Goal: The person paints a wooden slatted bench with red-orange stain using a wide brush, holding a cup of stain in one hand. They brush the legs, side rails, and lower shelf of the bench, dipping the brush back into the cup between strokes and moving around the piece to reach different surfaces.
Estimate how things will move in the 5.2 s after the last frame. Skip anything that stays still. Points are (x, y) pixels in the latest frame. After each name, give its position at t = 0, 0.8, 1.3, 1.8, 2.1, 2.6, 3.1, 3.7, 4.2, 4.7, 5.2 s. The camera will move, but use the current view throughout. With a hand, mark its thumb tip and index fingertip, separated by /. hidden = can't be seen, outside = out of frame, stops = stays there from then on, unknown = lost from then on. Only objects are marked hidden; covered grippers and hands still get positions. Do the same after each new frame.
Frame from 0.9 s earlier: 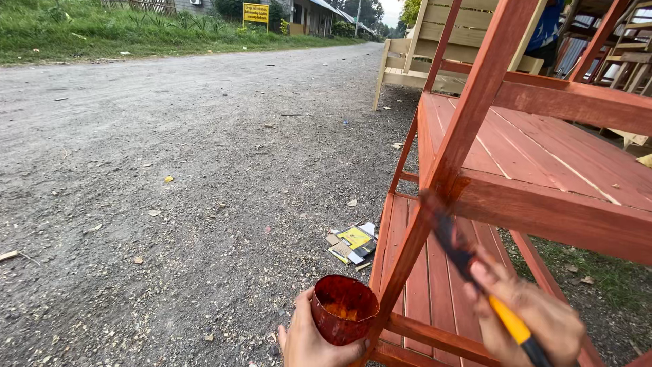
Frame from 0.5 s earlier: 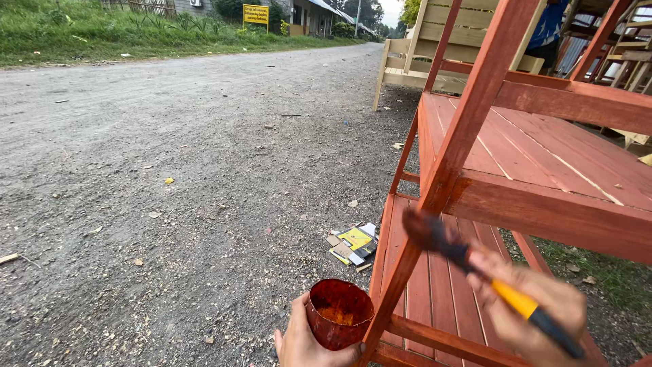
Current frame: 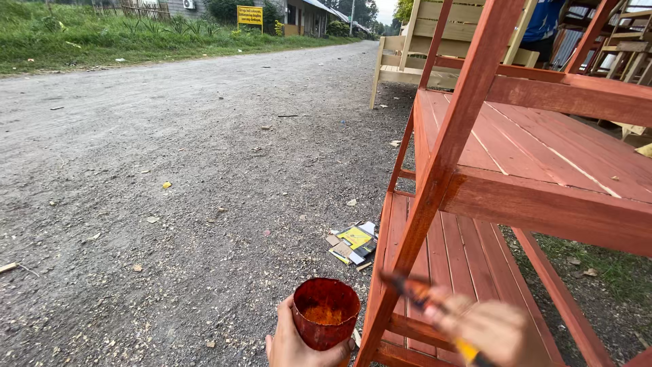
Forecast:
cut plastic bottle cup of red stain: (325, 314) (344, 316) (366, 303) (463, 307) (538, 323) outside (552, 326) (506, 300) (423, 313) (435, 314) (447, 320)
paintbrush with yellow and black handle: (446, 324) (448, 318) (541, 268) (573, 312) outside outside outside (637, 295) (587, 320) outside outside
left hand: (351, 340)/(306, 288) (364, 344)/(321, 288) (369, 311)/(337, 269) (495, 349)/(434, 268) outside/(516, 279) outside/(610, 324) outside/(525, 281) (548, 328)/(486, 265) (452, 348)/(407, 281) (465, 350)/(415, 280) (476, 353)/(427, 286)
right hand: (453, 318)/(439, 313) (451, 321)/(442, 303) (545, 263)/(561, 241) (582, 312)/(605, 300) outside outside/(616, 366) outside/(583, 340) (624, 309)/(639, 279) (581, 318)/(590, 309) outside outside

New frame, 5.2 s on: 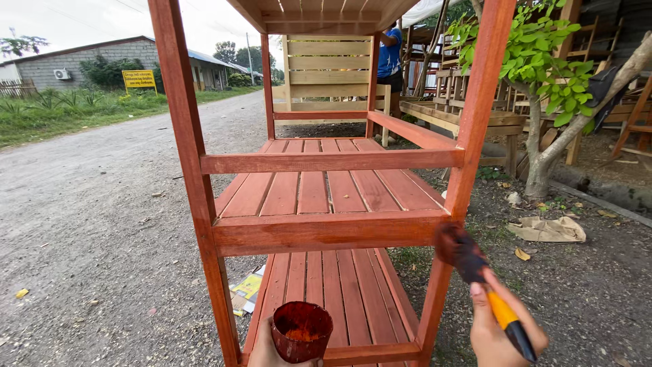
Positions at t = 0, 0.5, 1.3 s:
cut plastic bottle cup of red stain: (302, 332) (318, 330) (300, 326)
paintbrush with yellow and black handle: (488, 291) (469, 310) (449, 311)
left hand: (321, 351)/(286, 308) (339, 352)/(297, 302) (317, 349)/(277, 295)
right hand: (473, 289)/(487, 276) (453, 304)/(465, 289) (432, 298)/(438, 286)

